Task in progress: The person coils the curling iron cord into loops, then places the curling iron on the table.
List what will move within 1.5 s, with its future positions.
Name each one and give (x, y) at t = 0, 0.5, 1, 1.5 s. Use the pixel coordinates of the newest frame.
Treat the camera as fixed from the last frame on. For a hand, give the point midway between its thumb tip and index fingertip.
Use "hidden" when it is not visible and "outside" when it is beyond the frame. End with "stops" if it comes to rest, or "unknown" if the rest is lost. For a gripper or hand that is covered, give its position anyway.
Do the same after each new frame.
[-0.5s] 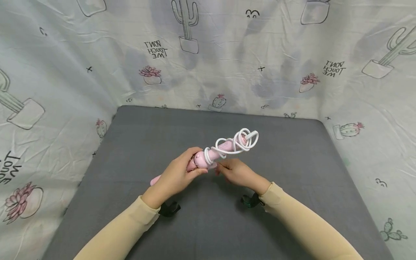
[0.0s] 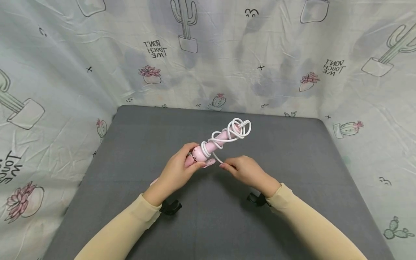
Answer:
pink curling iron with white cord: (200, 154) (201, 151) (201, 163) (198, 162)
left hand: (200, 156) (200, 154) (201, 166) (198, 163)
right hand: (221, 172) (217, 176) (212, 161) (216, 155)

